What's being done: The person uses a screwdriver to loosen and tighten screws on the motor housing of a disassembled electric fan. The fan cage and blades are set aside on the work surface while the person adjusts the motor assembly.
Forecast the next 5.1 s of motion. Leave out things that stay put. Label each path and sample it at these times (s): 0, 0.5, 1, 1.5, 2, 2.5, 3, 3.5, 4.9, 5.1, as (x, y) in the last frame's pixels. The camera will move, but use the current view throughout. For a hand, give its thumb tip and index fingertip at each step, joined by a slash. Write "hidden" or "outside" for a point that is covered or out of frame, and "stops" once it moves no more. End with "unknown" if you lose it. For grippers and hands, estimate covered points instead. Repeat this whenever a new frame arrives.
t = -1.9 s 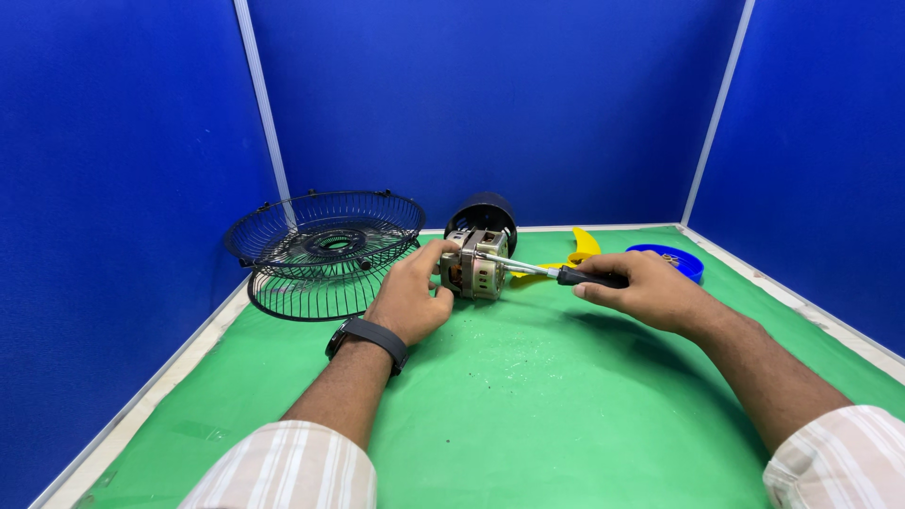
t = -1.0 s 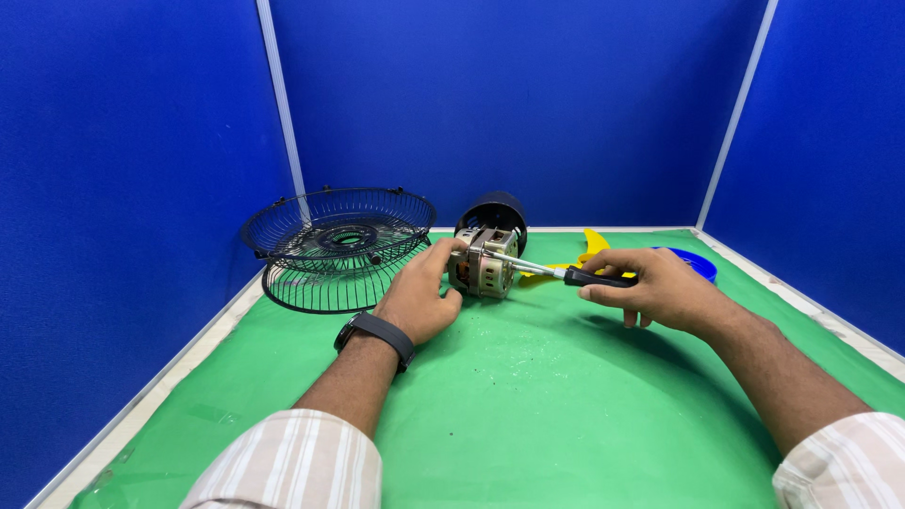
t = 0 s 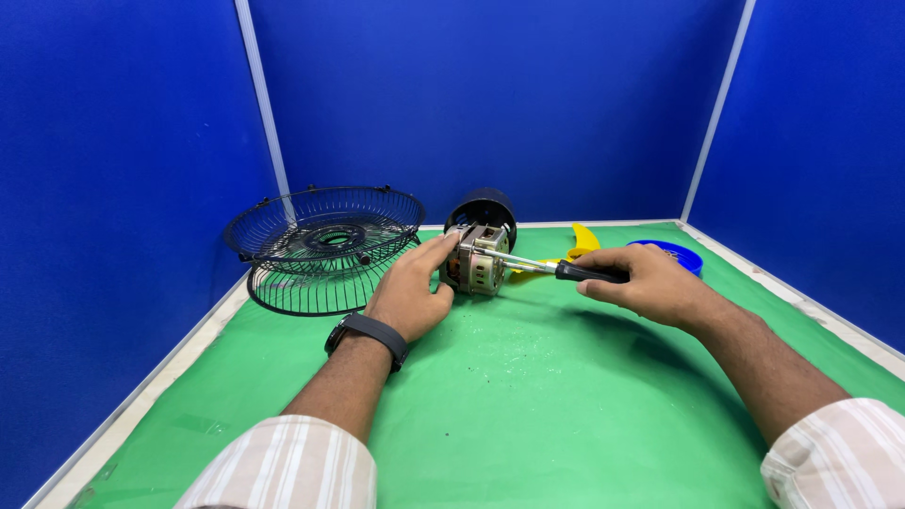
left hand: (441, 286)/(457, 227) (440, 282)/(455, 242) (441, 280)/(449, 229) (440, 286)/(459, 231) (438, 286)/(451, 244) (444, 281)/(451, 226) (442, 276)/(463, 233) (432, 285)/(451, 245) (436, 303)/(447, 225) (436, 300)/(430, 218)
right hand: (576, 287)/(568, 266) (584, 276)/(581, 271) (567, 282)/(577, 280) (572, 298)/(569, 266) (570, 284)/(574, 268) (569, 286)/(578, 270) (579, 293)/(575, 263) (573, 293)/(572, 262) (566, 287)/(567, 268) (560, 287)/(571, 284)

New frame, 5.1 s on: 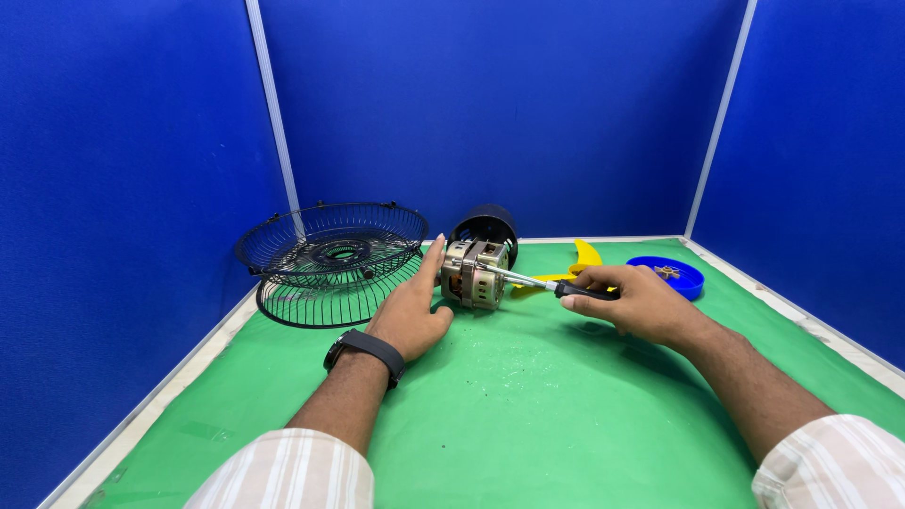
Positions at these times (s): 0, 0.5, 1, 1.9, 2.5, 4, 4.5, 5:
left hand: (440, 314)/(435, 234) (440, 318)/(453, 252) (442, 300)/(459, 252) (440, 295)/(452, 248) (438, 295)/(453, 256) (436, 294)/(454, 256) (436, 295)/(456, 252) (437, 298)/(449, 259)
right hand: (562, 303)/(573, 299) (569, 299)/(576, 304) (565, 312)/(568, 287) stops

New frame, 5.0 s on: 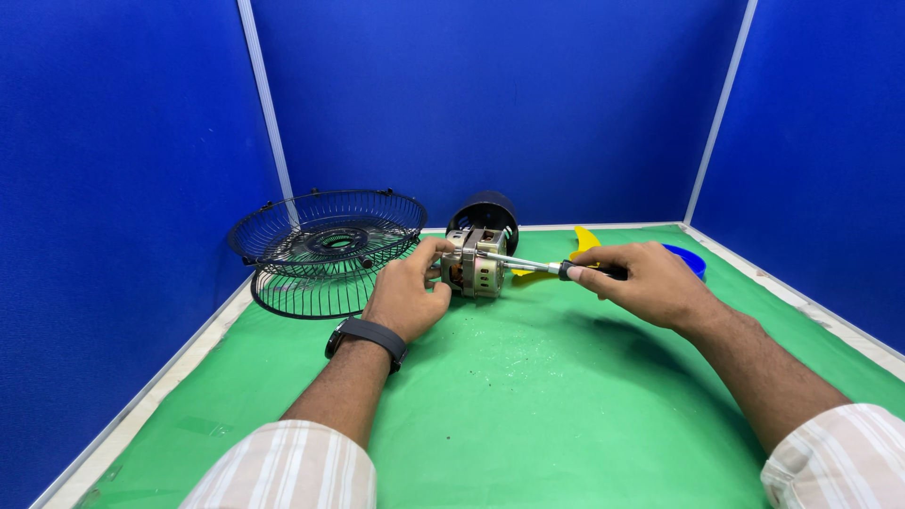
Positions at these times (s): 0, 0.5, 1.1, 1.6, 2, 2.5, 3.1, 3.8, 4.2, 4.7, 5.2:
black-handled screwdriver: (561, 270) (559, 270) (557, 270) (557, 274) (559, 277) (570, 276) (626, 254) (712, 265) (699, 266) (674, 264) (649, 249)
left hand: (437, 286)/(449, 245) (433, 287)/(436, 217) (434, 289)/(444, 225) (436, 285)/(447, 241) (446, 266)/(445, 254) (449, 263)/(445, 254) (455, 261)/(444, 260) (453, 258)/(443, 257) (450, 260)/(441, 260) (447, 262)/(438, 262) (445, 248)/(438, 247)
right hand: (572, 278)/(574, 269) (574, 291)/(566, 258) (566, 287)/(568, 266) (572, 286)/(579, 277) (570, 297)/(577, 273) (585, 297)/(592, 283) (640, 278)/(646, 264) (719, 287)/(741, 271) (701, 285)/(712, 264) (674, 280)/(682, 258) (655, 258)/(661, 245)

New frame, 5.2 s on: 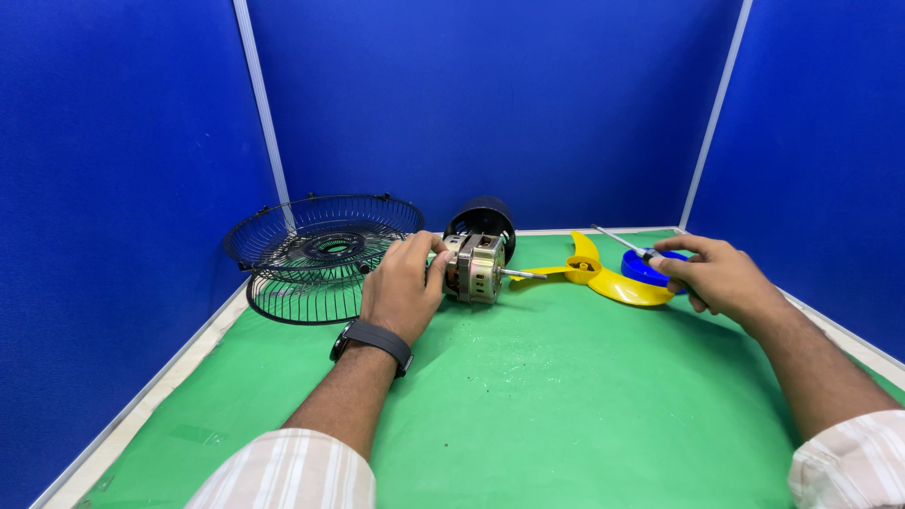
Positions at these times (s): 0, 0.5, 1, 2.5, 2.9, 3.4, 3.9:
black-handled screwdriver: (646, 254) (510, 307) (511, 327) (496, 303) (539, 256) (562, 248) (572, 256)
metal fan motor: (472, 269) (456, 250) (473, 254) (478, 255) (485, 268) (482, 260) (475, 271)
left hand: (444, 254)/(437, 253) (517, 278)/(516, 269) (522, 295)/(522, 285) (493, 269)/(488, 265) (488, 249)/(453, 196) (501, 272)/(473, 257) (487, 306)/(438, 222)
right hand: (653, 263)/(659, 250) (516, 310)/(505, 282) (537, 281)/(517, 291) (526, 307)/(522, 302) (579, 256)/(579, 284) (599, 261)/(595, 263) (612, 266)/(595, 253)

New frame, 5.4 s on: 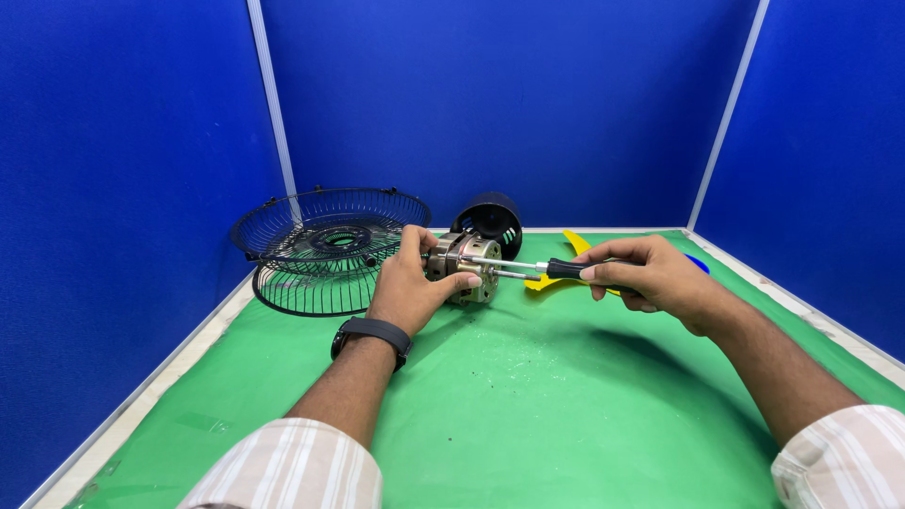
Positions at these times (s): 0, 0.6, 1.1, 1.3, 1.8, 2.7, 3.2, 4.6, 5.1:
black-handled screwdriver: (552, 267) (555, 264) (570, 269) (571, 272) (567, 273) (566, 270) (567, 269) (565, 261) (564, 260)
left hand: (480, 281)/(431, 243) (471, 265)/(450, 247) (451, 278)/(463, 241) (446, 281)/(469, 254) (442, 284)/(465, 250) (450, 306)/(462, 241) (449, 302)/(463, 239) stops
right hand: (593, 276)/(576, 269) (578, 291)/(583, 258) (585, 287)/(593, 269) (585, 300)/(594, 280) (585, 286)/(584, 277) (577, 294)/(580, 271) (578, 293)/(583, 272) (585, 291)/(578, 255) (599, 290)/(594, 262)

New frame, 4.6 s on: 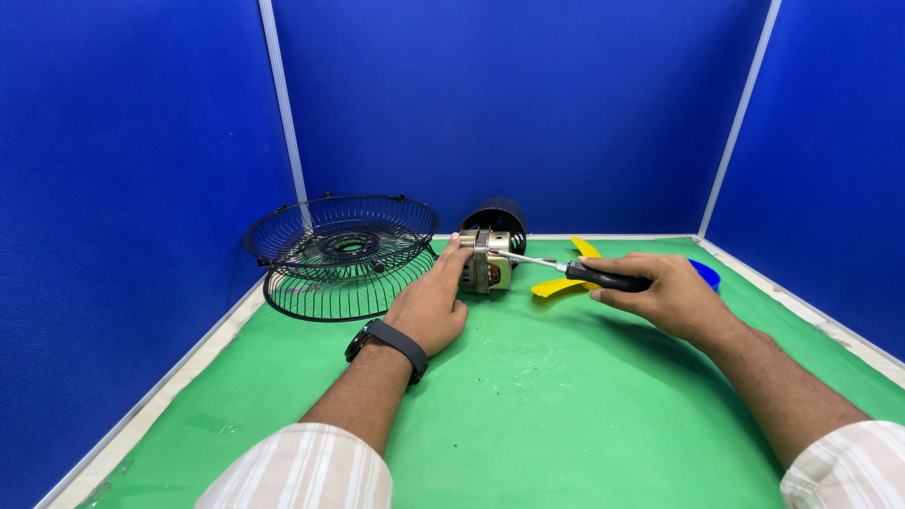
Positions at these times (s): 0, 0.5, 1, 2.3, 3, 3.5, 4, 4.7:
right hand: (591, 300)/(584, 263) (605, 298)/(600, 270) (614, 278)/(608, 261) (596, 288)/(600, 261) (597, 304)/(605, 278) (601, 279)/(596, 272) (585, 302)/(589, 278) (585, 301)/(585, 273)

